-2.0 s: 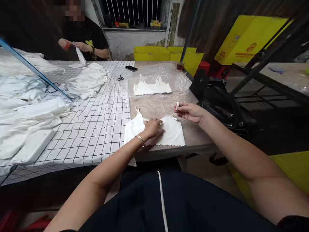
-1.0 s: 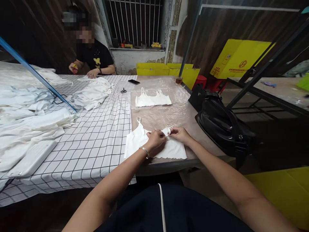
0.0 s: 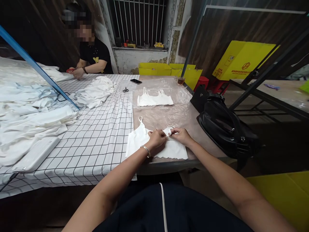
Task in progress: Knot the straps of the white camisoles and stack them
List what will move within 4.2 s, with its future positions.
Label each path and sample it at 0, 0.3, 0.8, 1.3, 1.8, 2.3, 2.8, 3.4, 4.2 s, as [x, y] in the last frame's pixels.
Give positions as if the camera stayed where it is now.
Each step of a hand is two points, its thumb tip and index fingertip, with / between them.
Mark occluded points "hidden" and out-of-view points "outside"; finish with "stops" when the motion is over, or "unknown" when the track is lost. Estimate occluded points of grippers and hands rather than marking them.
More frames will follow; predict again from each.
left hand: [167, 138]/[166, 139] [167, 138]/[166, 140] [167, 139]/[165, 140] [149, 137]/[145, 133] [133, 147]/[130, 146] [133, 148]/[128, 142] [133, 145]/[130, 148] [176, 170]/[178, 155] [176, 172]/[178, 155]
right hand: [170, 135]/[169, 136] [168, 136]/[168, 136] [165, 133]/[167, 133] [175, 137]/[182, 136] [183, 138]/[186, 138] [179, 122]/[180, 116] [171, 124]/[175, 126] [165, 126]/[168, 124] [168, 118]/[168, 115]

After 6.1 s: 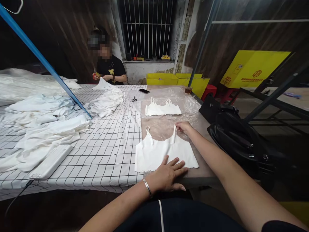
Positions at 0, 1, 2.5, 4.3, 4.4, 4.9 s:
white camisole: [164, 153] [169, 91] [164, 92] [162, 105] stops
white camisole: hidden hidden hidden [107, 106] [107, 101] [135, 119]
left hand: [188, 193]/[190, 170] [144, 88]/[143, 85] unknown
right hand: [174, 124]/[175, 124] [189, 91]/[195, 91] [181, 97]/[184, 95] [165, 113]/[159, 107] [161, 111]/[158, 107] [133, 105]/[136, 99]

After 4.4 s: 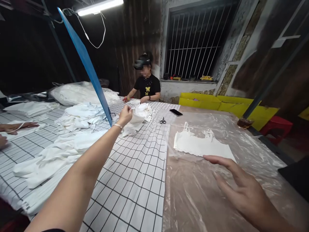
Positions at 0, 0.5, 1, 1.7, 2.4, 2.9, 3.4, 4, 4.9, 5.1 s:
white camisole: [134, 121] [164, 185] outside outside [262, 199] [270, 198] [244, 153] outside outside outside
left hand: [132, 111]/[131, 111] [169, 122]/[161, 123] outside [230, 173]/[225, 172] outside/[253, 221] [187, 162]/[187, 163] [178, 129]/[187, 128] outside [185, 160]/[186, 152] [183, 150]/[179, 138]
right hand: [214, 173]/[206, 161] [166, 161]/[171, 141] outside/[265, 217] outside/[238, 215] [272, 151]/[265, 95] outside outside outside outside outside

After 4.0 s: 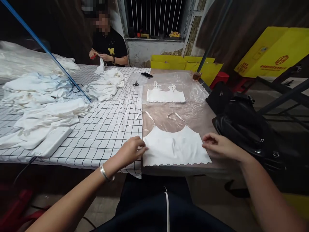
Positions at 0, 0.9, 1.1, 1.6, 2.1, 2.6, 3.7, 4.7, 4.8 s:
left hand: [148, 148]/[146, 151] [152, 102]/[153, 98] [150, 95]/[147, 90] [161, 114]/[167, 109] [156, 124]/[156, 122] [158, 143]/[156, 142] [158, 141]/[158, 143] [169, 172]/[168, 152] [175, 173]/[175, 152]
right hand: [199, 144]/[200, 141] [155, 143]/[154, 145] [155, 143]/[154, 145] [165, 114]/[160, 117] [162, 122]/[164, 123] [164, 129]/[166, 129] [158, 139]/[160, 140] [162, 110]/[165, 109] [173, 110]/[177, 110]

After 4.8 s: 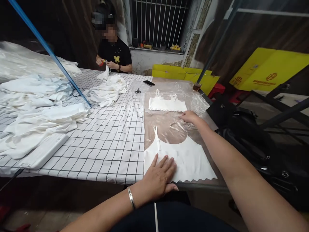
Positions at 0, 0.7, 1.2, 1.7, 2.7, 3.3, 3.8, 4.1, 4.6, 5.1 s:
white camisole: [179, 160] [174, 155] [177, 158] [179, 163] [178, 161] [177, 162] [177, 162] [177, 162] [177, 162] [175, 156]
left hand: [180, 190]/[179, 166] [207, 172]/[206, 168] [198, 137]/[211, 151] [216, 153]/[220, 149] [191, 144]/[183, 144] [184, 155]/[179, 152] [184, 151]/[183, 153] [184, 151]/[183, 153] [185, 151]/[184, 153] [196, 179]/[193, 163]
right hand: [176, 120]/[180, 120] [183, 122]/[187, 120] [206, 127]/[202, 115] [214, 150]/[208, 148] [195, 149]/[192, 147] [188, 144]/[190, 144] [185, 148]/[186, 148] [184, 149]/[186, 149] [188, 149]/[190, 150] [184, 123]/[184, 122]

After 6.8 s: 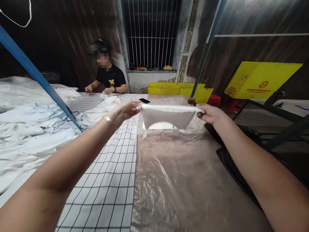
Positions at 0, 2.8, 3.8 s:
white camisole: [169, 115] [155, 125] [155, 125]
white camisole: hidden [104, 105] [184, 140]
left hand: [141, 108]/[142, 102] [91, 74]/[92, 67] [157, 150]/[155, 155]
right hand: [194, 108]/[199, 106] [141, 144]/[149, 129] [200, 106]/[202, 100]

